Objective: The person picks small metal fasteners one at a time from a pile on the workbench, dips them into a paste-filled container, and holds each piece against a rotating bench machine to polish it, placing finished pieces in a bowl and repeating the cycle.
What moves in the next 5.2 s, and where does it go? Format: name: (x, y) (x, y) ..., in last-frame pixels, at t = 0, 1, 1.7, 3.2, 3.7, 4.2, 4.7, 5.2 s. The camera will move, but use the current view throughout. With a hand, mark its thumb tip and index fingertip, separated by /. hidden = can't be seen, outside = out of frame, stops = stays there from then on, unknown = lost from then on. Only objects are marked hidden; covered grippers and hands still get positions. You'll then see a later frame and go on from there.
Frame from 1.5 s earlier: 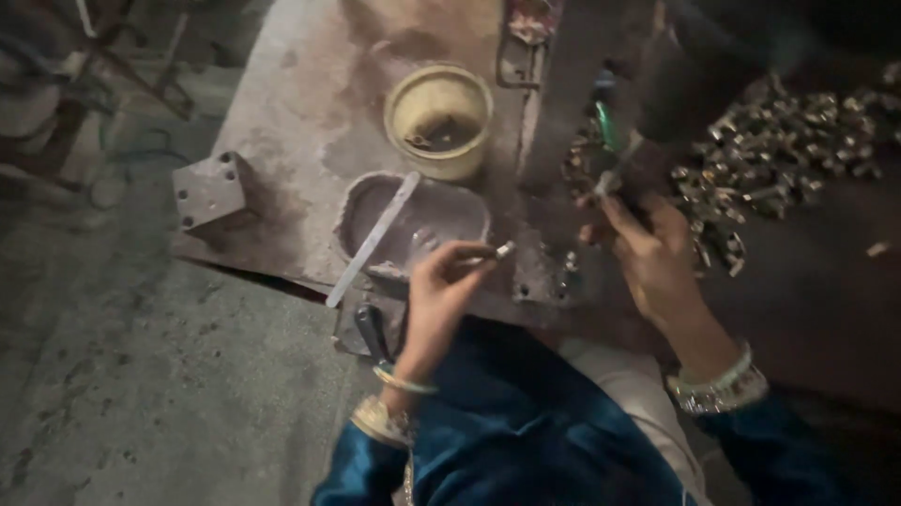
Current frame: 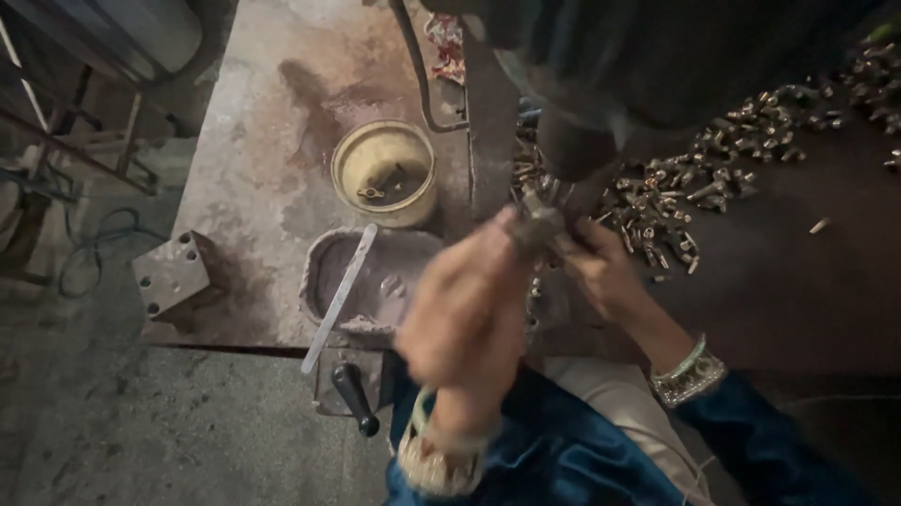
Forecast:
brass tee fitting: (535, 291) (543, 244) (547, 224) (542, 211) (557, 212) (553, 216) (547, 213) (544, 213)
small brass pin: hidden hidden hidden hidden hidden (451, 280) (510, 307) (530, 290)
left hand: (526, 250)/(512, 206) (544, 263)/(533, 233) (601, 296)/(599, 276) (606, 343)/(613, 323) (434, 289)/(433, 279) (438, 292)/(437, 278) (510, 329)/(505, 315) (528, 318)/(521, 302)
right hand: (560, 241)/(547, 225) (552, 268)/(542, 248) (545, 238)/(552, 218) (543, 231)/(531, 222) (559, 229)/(548, 221) (557, 232)/(544, 223) (551, 227)/(539, 224) (548, 226)/(537, 220)

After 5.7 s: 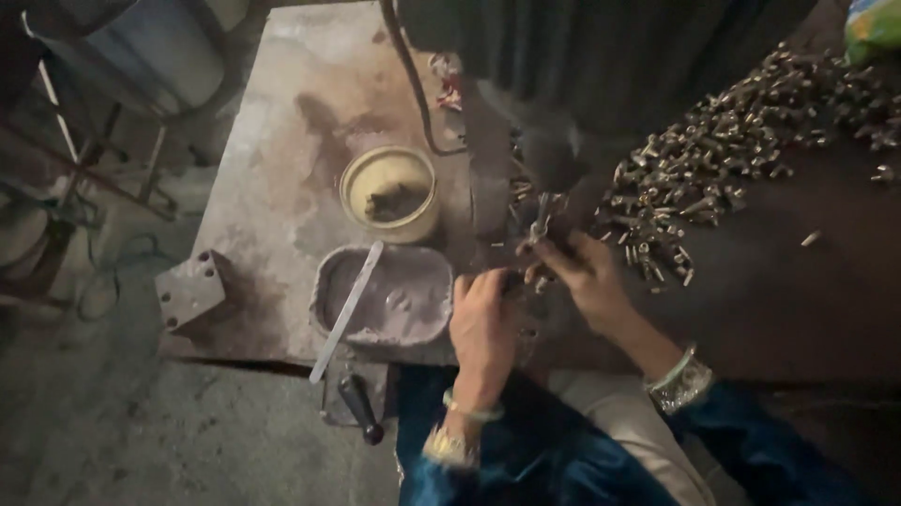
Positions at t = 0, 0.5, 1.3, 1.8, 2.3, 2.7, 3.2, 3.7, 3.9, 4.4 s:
dark handheld holder tool: (559, 245) (569, 251) (556, 288) (571, 244) (564, 225) (575, 217) (571, 210) stops
brass tee fitting: hidden hidden hidden (546, 230) (545, 224) (554, 215) (557, 223) stops
brass tee fitting: hidden hidden hidden hidden hidden hidden hidden (624, 317) (627, 309) (560, 301)
left hand: (510, 301)/(508, 278) (532, 274)/(533, 241) (496, 289)/(489, 262) (546, 247)/(532, 221) (568, 398)/(574, 388) (602, 416)/(593, 403) (604, 263)/(606, 258) (609, 311)/(608, 298) (595, 324)/(607, 308) (562, 321)/(565, 283)
right hand: (544, 248)/(533, 243) (554, 267)/(547, 246) (565, 313)/(560, 284) (556, 254)/(548, 237) (551, 238)/(537, 230) (560, 232)/(542, 218) (564, 238)/(541, 232) stops

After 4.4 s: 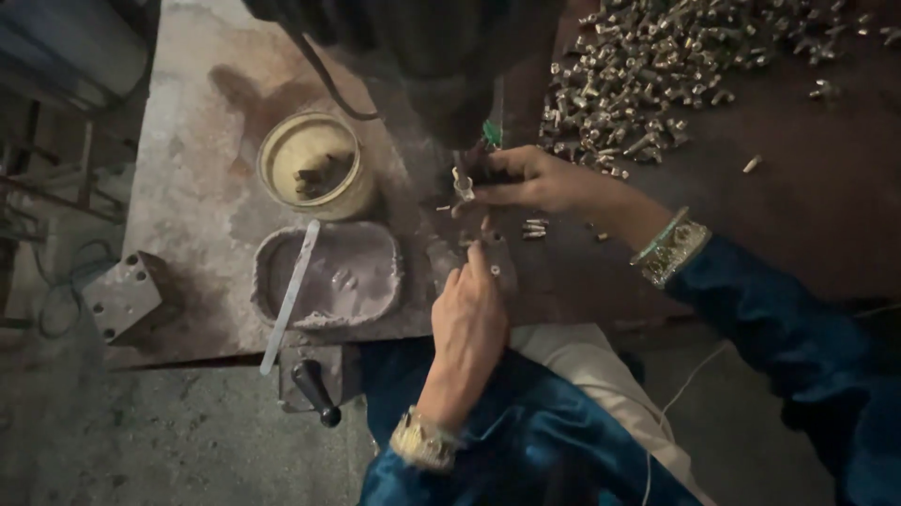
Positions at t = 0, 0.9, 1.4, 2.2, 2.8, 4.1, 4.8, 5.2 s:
dark handheld holder tool: (484, 171) (493, 197) (497, 203) (488, 210) (481, 211) (515, 261) (498, 223) (492, 202)
brass tee fitting: (462, 187) (471, 187) (475, 190) (464, 197) (459, 197) (481, 252) hidden hidden
brass tee fitting: (486, 267) (471, 268) (471, 268) (471, 268) (471, 268) hidden (463, 215) (463, 203)
left hand: (495, 286)/(493, 247) (362, 279)/(360, 262) (376, 285)/(377, 274) (478, 317)/(470, 305) (483, 298)/(467, 292) (461, 281)/(457, 258) (459, 235)/(446, 209) (494, 276)/(500, 254)
right hand: (478, 203)/(460, 196) (478, 205)/(467, 194) (480, 211)/(469, 199) (472, 210)/(460, 203) (467, 213)/(454, 206) (505, 280)/(494, 263) (484, 238)/(474, 220) (477, 208)/(466, 203)

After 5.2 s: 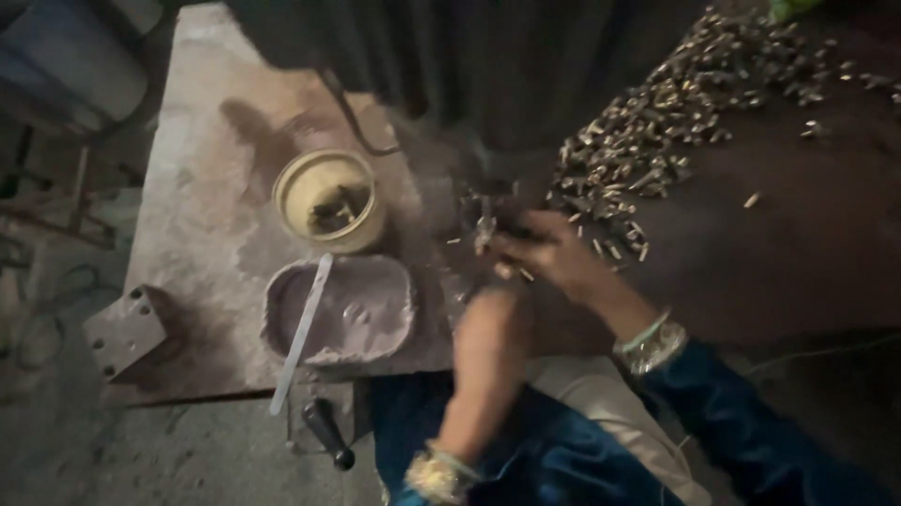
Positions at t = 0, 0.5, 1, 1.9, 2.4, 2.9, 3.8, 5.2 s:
dark handheld holder tool: (512, 231) (502, 222) (500, 213) (515, 243) (510, 241) (504, 242) (506, 241) (508, 294)
brass tee fitting: (484, 232) (473, 221) (476, 220) (488, 229) (485, 233) (479, 232) (482, 228) (329, 216)
brass tee fitting: hidden hidden (508, 294) (478, 304) (478, 304) (478, 304) (478, 304) hidden
small brass pin: hidden hidden hidden hidden (401, 298) (457, 331) hidden hidden
left hand: (510, 303)/(516, 282) (563, 252)/(561, 244) (507, 329)/(514, 295) (414, 339)/(417, 314) (397, 308)/(391, 302) (448, 348)/(444, 336) (471, 312)/(464, 292) (395, 277)/(376, 257)
right hand: (498, 237)/(485, 231) (500, 233)/(480, 216) (492, 235)/(468, 226) (494, 245)/(480, 240) (497, 242)/(485, 232) (488, 242)/(478, 231) (489, 240)/(478, 232) (531, 322)/(515, 304)

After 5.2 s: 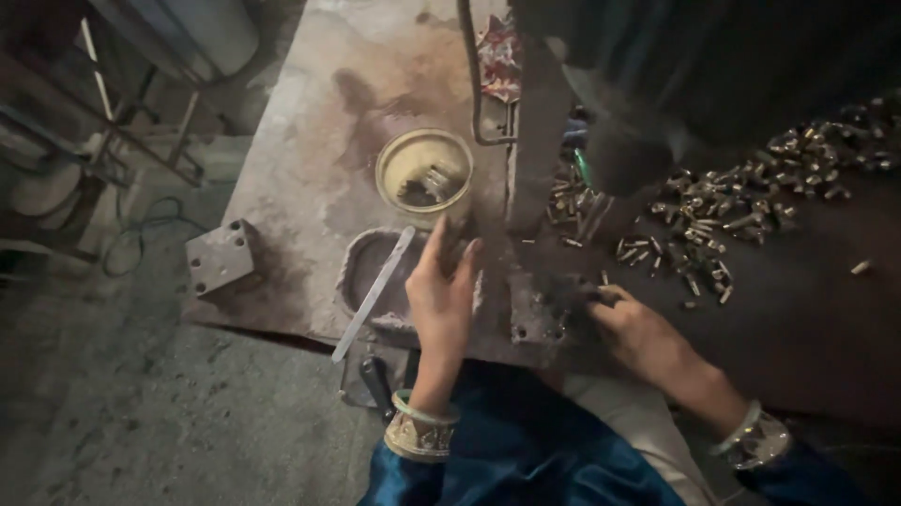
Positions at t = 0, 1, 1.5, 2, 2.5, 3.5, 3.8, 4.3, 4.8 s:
dark handheld holder tool: (580, 298) (604, 236) (586, 236) (596, 225) (605, 233) (609, 242) stops
brass tee fitting: hidden (584, 220) (558, 221) (566, 229) (577, 229) (590, 223) stops
brass tee fitting: hidden hidden hidden (595, 357) (560, 302) stops
small brass pin: hidden hidden hidden hidden hidden (467, 278) (531, 321) (538, 296) (545, 271)
left hand: (484, 254)/(469, 231) (570, 242)/(566, 214) (641, 254)/(639, 230) (597, 335)/(592, 315) (617, 309)/(615, 293) (457, 282)/(457, 269) (522, 337)/(518, 323) (546, 323)/(539, 309) (548, 296)/(541, 276)
right hand: (599, 330)/(585, 309) (587, 238)/(579, 224) (562, 245)/(580, 232) (582, 242)/(564, 229) (590, 241)/(572, 228) (591, 240)/(580, 233) (592, 240)/(580, 227) (591, 240)/(579, 231) (590, 244)/(580, 235)

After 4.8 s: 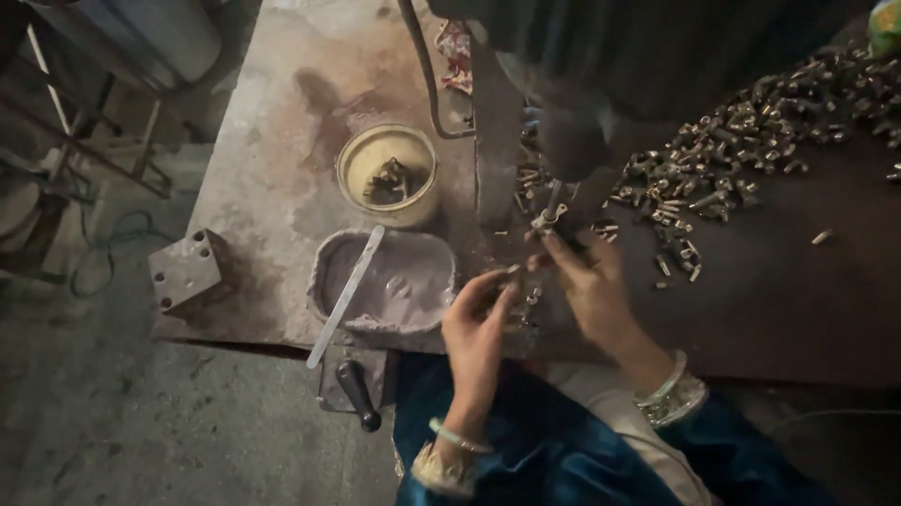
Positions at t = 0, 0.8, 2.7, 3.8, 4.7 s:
dark handheld holder tool: (567, 238) (569, 274) (568, 213) (566, 231) (577, 237)
brass tee fitting: (546, 221) (542, 265) hidden hidden hidden
brass tee fitting: (534, 297) hidden (536, 226) (538, 218) (556, 223)
brass tee fitting: hidden hidden (611, 336) (543, 303) (543, 303)
left hand: (516, 294)/(508, 275) (508, 293)/(513, 260) (600, 317)/(604, 305) (578, 312)/(580, 289) (436, 287)/(436, 274)
right hand: (552, 240)/(542, 232) (557, 285)/(548, 270) (553, 232)/(540, 217) (552, 235)/(545, 223) (565, 237)/(554, 225)

